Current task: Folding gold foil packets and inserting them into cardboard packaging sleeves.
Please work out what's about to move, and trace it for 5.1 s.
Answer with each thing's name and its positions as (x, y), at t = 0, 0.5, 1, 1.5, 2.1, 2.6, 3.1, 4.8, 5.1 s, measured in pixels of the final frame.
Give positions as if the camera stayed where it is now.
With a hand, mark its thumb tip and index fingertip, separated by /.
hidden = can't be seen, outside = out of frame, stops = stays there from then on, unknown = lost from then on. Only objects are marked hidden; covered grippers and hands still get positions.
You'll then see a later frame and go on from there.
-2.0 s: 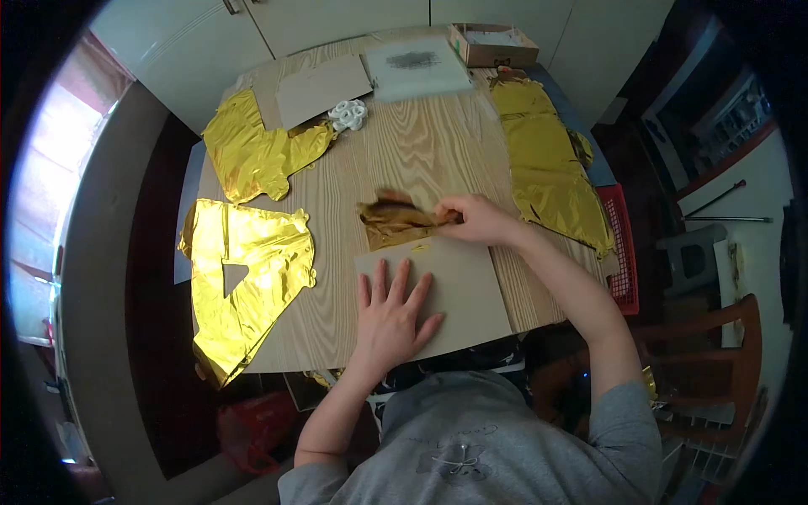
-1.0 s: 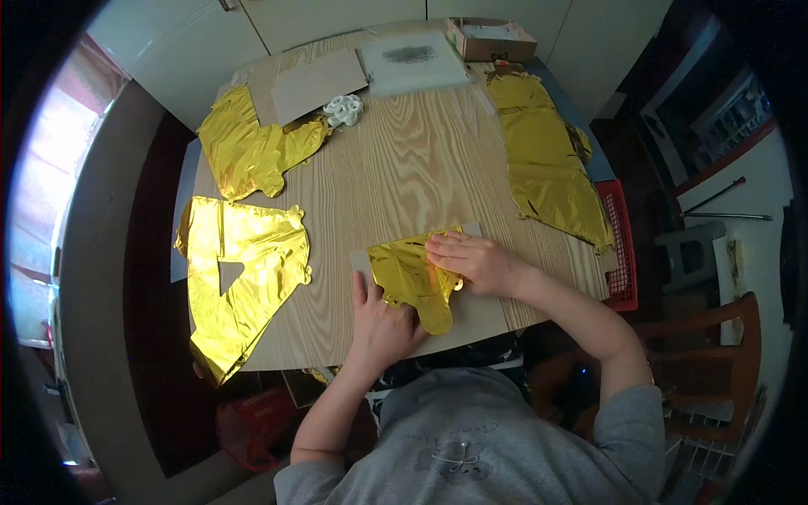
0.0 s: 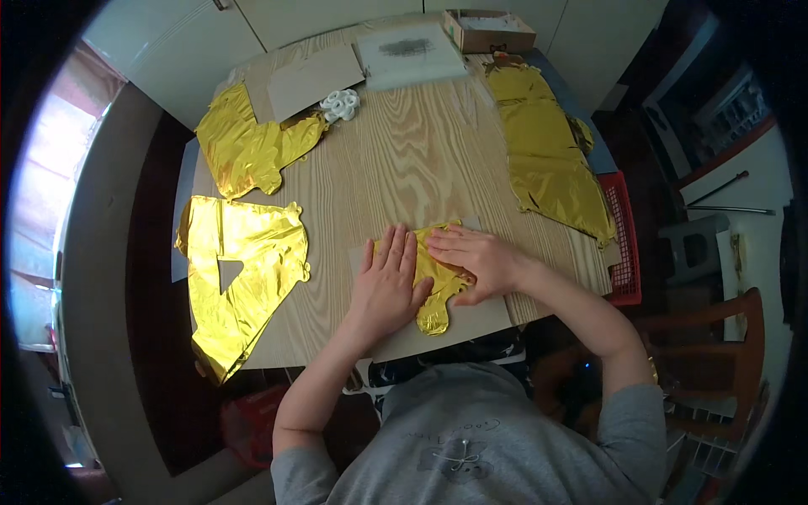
left hand: (428, 278)/(408, 232) (426, 281)/(405, 233) (396, 289)/(374, 246) (370, 269)/(370, 239) (426, 264)/(440, 219) (422, 258)/(443, 221) stops
right hand: (450, 295)/(434, 248) (442, 268)/(438, 229) (438, 279)/(443, 222) unknown

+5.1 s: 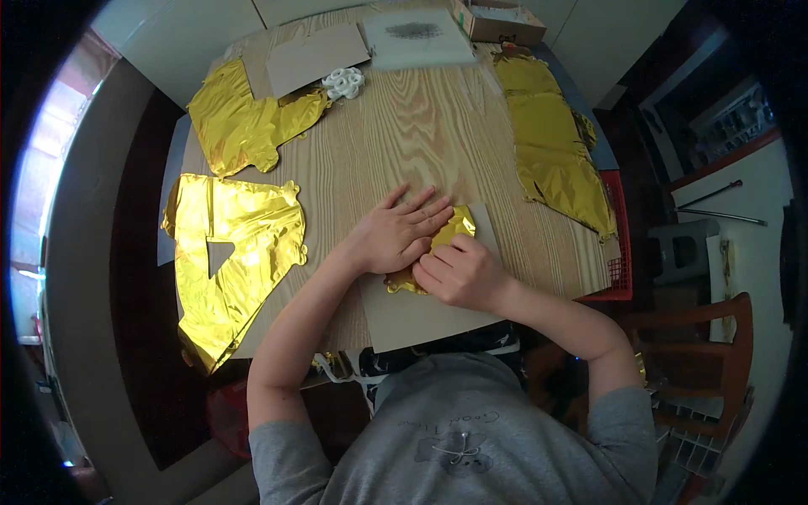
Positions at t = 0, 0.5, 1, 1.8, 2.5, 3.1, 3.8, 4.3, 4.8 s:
right hand: (428, 274)/(432, 271) (431, 295)/(426, 277) (414, 328)/(402, 280) (429, 337)/(430, 276) (441, 341)/(432, 283) (438, 324)/(435, 277) (458, 219)/(459, 211) (461, 236)/(460, 217) (456, 262)/(459, 209)

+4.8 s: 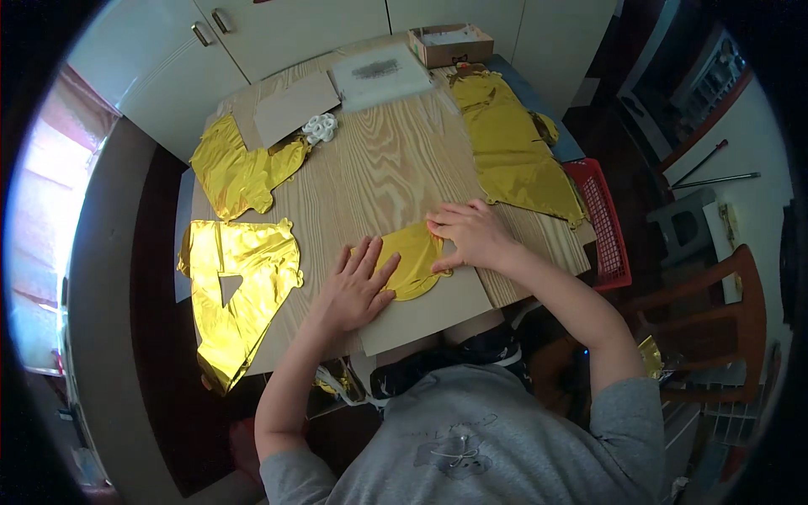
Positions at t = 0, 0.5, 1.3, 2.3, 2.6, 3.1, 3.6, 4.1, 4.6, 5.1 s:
folded gold foil balloon: (409, 261) (401, 259) (408, 264) (411, 280) (409, 277) (409, 286) (387, 317) (342, 280) (287, 281) (344, 270)
cardboard card printed FALL: (423, 298) (423, 298) (423, 298) (508, 344) (554, 263) (575, 200) (478, 222) (433, 242) (421, 272) (417, 273)
left hand: (393, 292)/(392, 251) (396, 314)/(404, 277) (420, 261)/(428, 221) (425, 265)/(438, 233) (426, 278)/(430, 243) (429, 336)/(427, 287) (379, 352)/(386, 324) (320, 297)/(327, 282) (265, 303)/(278, 289) (322, 286)/(331, 275)
right hand: (435, 271)/(433, 223) (438, 273)/(435, 223) (436, 269)/(435, 225) (560, 360)/(555, 353) (615, 302)/(610, 287) (618, 249)/(617, 230) (518, 210)/(520, 182) (476, 227)/(475, 194) (477, 264)/(465, 267) (466, 270)/(450, 260)

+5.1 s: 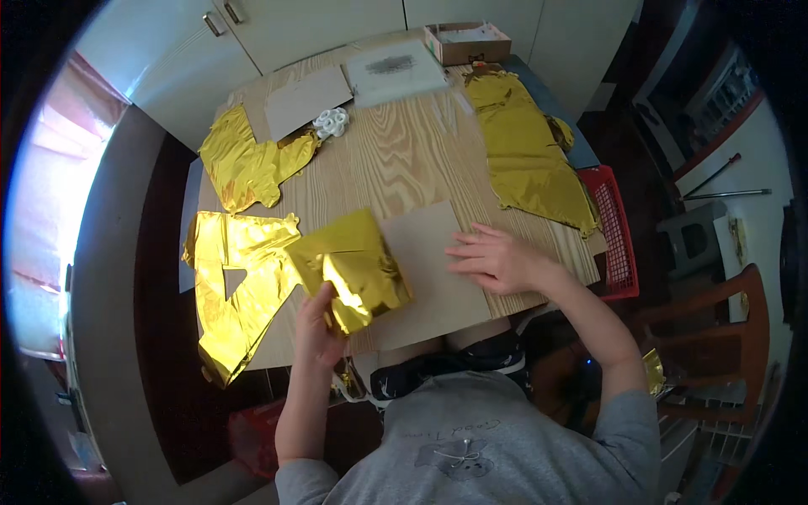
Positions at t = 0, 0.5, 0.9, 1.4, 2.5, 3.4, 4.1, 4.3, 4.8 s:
folded gold foil balloon: (350, 269) (305, 287) (370, 281) (425, 270) (428, 277) (430, 277) (428, 280) (427, 279) (419, 279)
cardboard card printed FALL: (424, 275) (463, 282) (436, 281) stops
left hand: (327, 284)/(337, 273) (280, 309)/(293, 292) (348, 292)/(361, 283) (404, 276)/(417, 272) (421, 321)/(401, 254) (421, 339)/(403, 256) (418, 334)/(400, 260) unknown
right hand: (474, 275)/(459, 264) (437, 302)/(419, 272) (428, 252)/(416, 223) (454, 273)/(443, 227) (453, 289)/(440, 236) (463, 306)/(440, 232) (466, 286)/(450, 228) (465, 284)/(452, 221) (477, 300)/(472, 245)

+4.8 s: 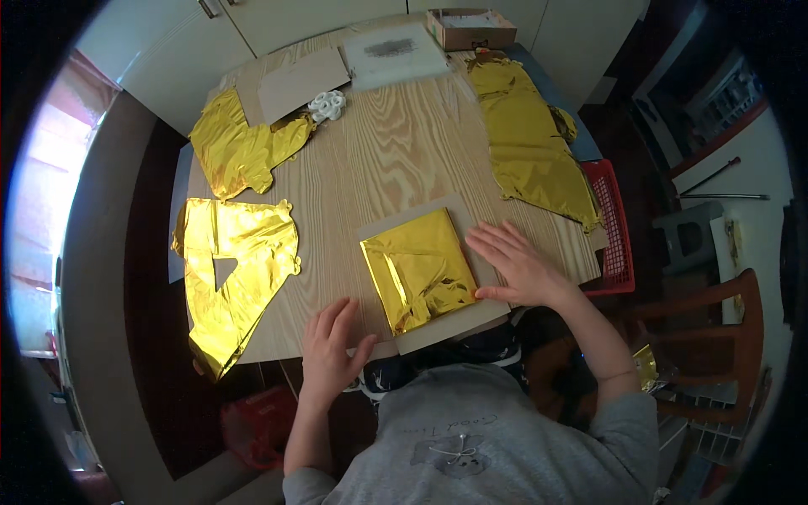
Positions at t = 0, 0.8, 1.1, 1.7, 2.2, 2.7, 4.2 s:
left hand: (372, 340)/(354, 302) (360, 313)/(339, 288) (359, 311)/(339, 286) (413, 346)/(407, 284) (410, 330)/(398, 280) (423, 318)/(399, 262) (422, 317)/(402, 260)
right hand: (476, 293)/(471, 235) (468, 278)/(463, 224) (466, 277)/(461, 221) (460, 243)/(438, 216) (450, 222)/(446, 200) (436, 227)/(435, 200) (428, 222)/(434, 218)

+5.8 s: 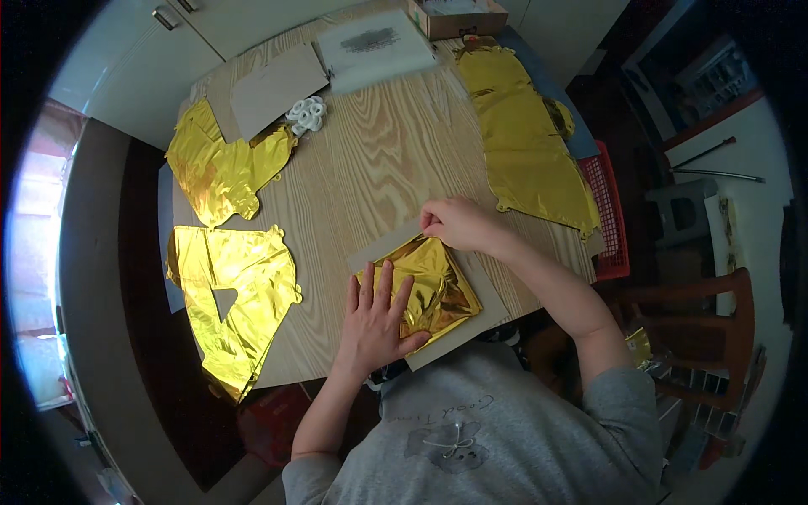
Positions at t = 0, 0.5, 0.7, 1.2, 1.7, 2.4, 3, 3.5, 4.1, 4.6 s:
folded gold foil balloon: (422, 290) (421, 289) (421, 289) (421, 283) (408, 270) (337, 259) (390, 246) (389, 240) stops
cardboard card printed FALL: (431, 294) (431, 294) (431, 294) (431, 294) (431, 294) (426, 286) (554, 248) (511, 202) (510, 204) (512, 251)
right hand: (427, 230)/(426, 225) (429, 232)/(430, 216) (427, 230)/(431, 214) (451, 279)/(444, 228) (437, 266)/(434, 217) (480, 335)/(447, 305) (602, 283)/(595, 271) (551, 248)/(536, 227) (536, 266)/(530, 229) (538, 307)/(535, 277)

